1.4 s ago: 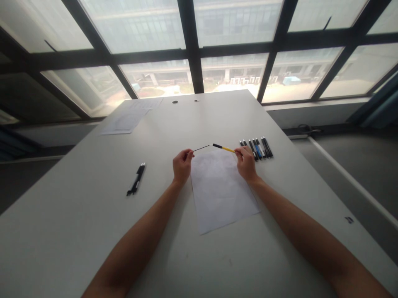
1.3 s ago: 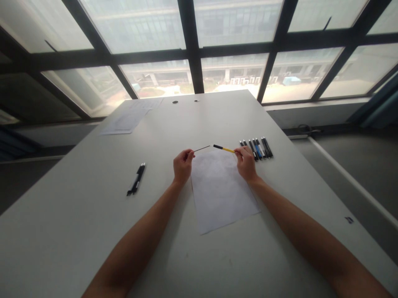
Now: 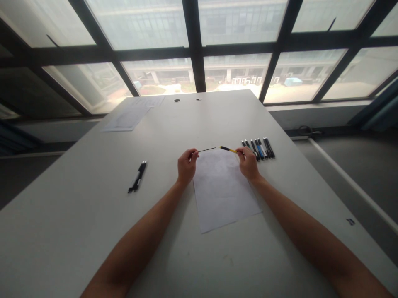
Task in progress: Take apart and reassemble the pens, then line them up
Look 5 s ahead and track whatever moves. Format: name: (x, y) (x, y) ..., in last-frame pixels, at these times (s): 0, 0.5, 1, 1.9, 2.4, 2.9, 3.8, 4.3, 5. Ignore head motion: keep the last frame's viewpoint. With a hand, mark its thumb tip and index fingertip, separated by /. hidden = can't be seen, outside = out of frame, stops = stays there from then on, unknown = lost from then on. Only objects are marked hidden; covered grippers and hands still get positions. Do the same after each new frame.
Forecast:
yellow and black pen: (233, 151) (225, 157) (223, 159) (223, 162) (220, 164) (214, 158) (218, 159) stops
thin dark refill of the yellow pen: (206, 150) (208, 158) hidden hidden hidden hidden hidden hidden hidden
left hand: (198, 152)/(198, 153) (207, 159)/(208, 159) (210, 161)/(210, 158) (211, 163)/(211, 159) (208, 159)/(212, 158) (196, 150)/(201, 152) (205, 154)/(208, 152) (202, 153)/(201, 161) (209, 157)/(208, 156)
right hand: (239, 152)/(235, 153) (232, 156)/(229, 157) (229, 158)/(226, 160) (223, 163)/(224, 165) (222, 164)/(221, 170) (225, 162)/(221, 159) (223, 164)/(224, 164) (224, 162)/(225, 164) (225, 160)/(225, 164)

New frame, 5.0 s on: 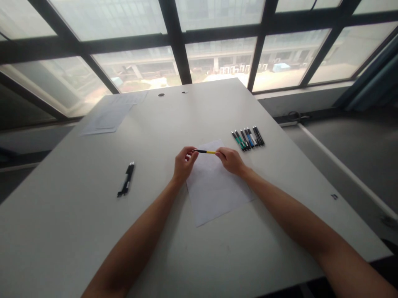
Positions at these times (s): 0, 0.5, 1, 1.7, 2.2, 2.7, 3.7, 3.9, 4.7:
yellow and black pen: (211, 152) (214, 153) (214, 153) (218, 148) (240, 146) (234, 143) (224, 156) (218, 156) (260, 120)
blank white sheet of paper: (216, 180) (216, 180) (216, 180) (216, 180) (212, 179) (214, 193) stops
left hand: (198, 152)/(197, 151) (199, 152)/(197, 149) (199, 152)/(197, 150) (203, 153)/(200, 151) (204, 160)/(206, 156) (209, 164)/(210, 164) (217, 173)/(218, 158) (221, 179)/(224, 172) (211, 165)/(214, 155)
right hand: (216, 153)/(216, 157) (216, 155)/(220, 153) (217, 153)/(220, 156) (225, 144)/(218, 146) (249, 128)/(240, 143) (227, 139)/(226, 142) (218, 154)/(216, 153) (215, 162)/(212, 155) (259, 119)/(257, 111)

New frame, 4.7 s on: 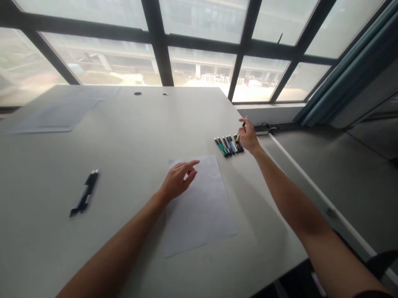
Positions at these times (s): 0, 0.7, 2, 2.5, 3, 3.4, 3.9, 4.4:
yellow and black pen: (241, 131) (243, 144) stops
white and black pen: (83, 195) (83, 195) hidden (186, 158) (194, 156) stops
right hand: (240, 129)/(238, 122) (243, 139)/(243, 141) (205, 161)/(203, 163) (194, 161)/(192, 161) (206, 155)/(207, 152) (207, 154)/(208, 153) stops

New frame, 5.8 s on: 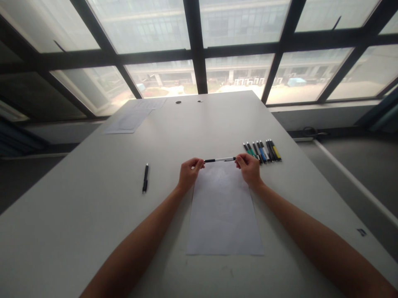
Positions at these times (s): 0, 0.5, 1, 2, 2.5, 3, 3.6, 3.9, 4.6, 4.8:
right hand: (237, 156)/(236, 160) (236, 157)/(236, 161) (235, 157)/(235, 162) (230, 162)/(229, 161) (232, 160)/(232, 164) stops

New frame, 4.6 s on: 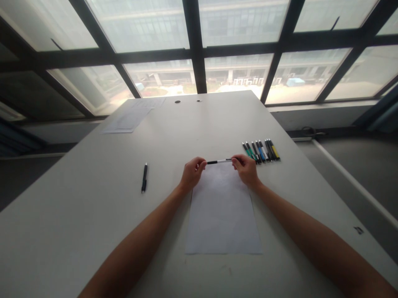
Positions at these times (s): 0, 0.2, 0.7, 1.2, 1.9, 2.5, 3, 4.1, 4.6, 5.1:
white and black pen: (222, 161) (222, 161) (222, 161) (223, 159) (237, 150) (223, 158) stops
thin dark refill of the white pen: hidden hidden hidden (206, 160) (202, 153) (215, 161) (218, 168) (232, 166) (234, 163) (235, 162)
left hand: (206, 162)/(206, 166) (207, 162)/(208, 162) (207, 161)/(207, 171) (205, 161)/(207, 157) (197, 156)/(198, 157) (208, 162)/(208, 164) (213, 169)/(214, 169) stops
right hand: (232, 159)/(231, 160) (232, 159)/(232, 160) (233, 159)/(232, 160) (234, 158)/(233, 159) (248, 152)/(245, 151) (230, 164)/(229, 163) (222, 172)/(217, 164) (227, 164)/(229, 166) (228, 162)/(227, 161) (228, 162)/(229, 161)

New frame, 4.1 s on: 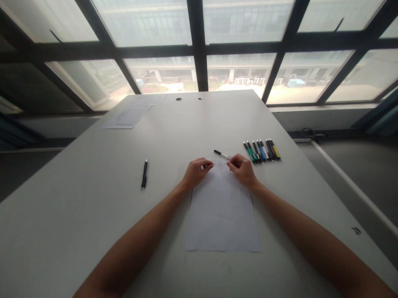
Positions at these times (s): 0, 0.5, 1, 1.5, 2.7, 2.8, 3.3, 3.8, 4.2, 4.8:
thin dark refill of the white pen: (233, 165) (235, 162) (236, 160) (230, 165) (228, 164) (230, 161) (232, 160) (228, 162) (229, 165) (213, 156)

